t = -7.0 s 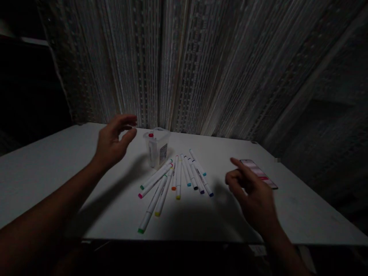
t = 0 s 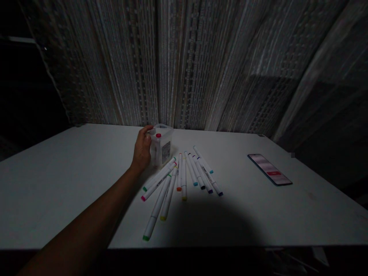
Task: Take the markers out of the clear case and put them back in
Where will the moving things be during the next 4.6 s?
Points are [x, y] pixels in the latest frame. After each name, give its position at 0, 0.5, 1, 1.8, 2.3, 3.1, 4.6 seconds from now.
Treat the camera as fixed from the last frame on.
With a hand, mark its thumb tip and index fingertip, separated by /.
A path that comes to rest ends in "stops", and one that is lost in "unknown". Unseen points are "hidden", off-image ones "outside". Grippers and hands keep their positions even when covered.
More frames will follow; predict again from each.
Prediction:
left hand: [150, 135]/[154, 128] [149, 136]/[153, 127] [152, 124]/[156, 121] [153, 135]/[155, 128] stops

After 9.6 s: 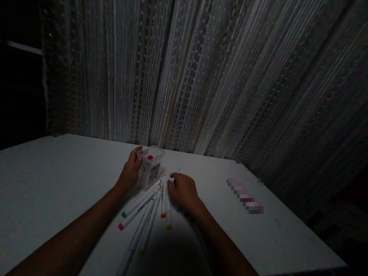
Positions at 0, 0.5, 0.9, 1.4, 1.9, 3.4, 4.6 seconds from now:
white marker with dark blue cap: [193, 208] [193, 208] [193, 209] [195, 209] [191, 181] [152, 164] hidden
left hand: [141, 156]/[142, 148] [139, 155]/[145, 153] [139, 155]/[145, 152] [139, 155]/[145, 153] [139, 155]/[145, 151] [151, 162]/[152, 153] [152, 155]/[150, 152]
right hand: [169, 184]/[169, 181] [183, 181]/[184, 178] [185, 183]/[184, 179] [185, 186]/[187, 185] [191, 162]/[193, 163] [152, 154]/[146, 156] [183, 178]/[183, 175]

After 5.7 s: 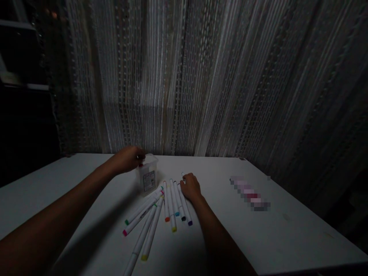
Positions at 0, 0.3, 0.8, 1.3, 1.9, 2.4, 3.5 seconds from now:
white marker with yellow cap: [171, 208] [171, 208] [171, 208] [171, 208] [173, 216] [169, 217] [160, 174]
left hand: [139, 160]/[142, 163] [140, 160]/[144, 163] [140, 159]/[143, 160] [170, 194]/[172, 191] [170, 201]/[172, 193] [173, 200]/[172, 192] [162, 160]/[158, 153]

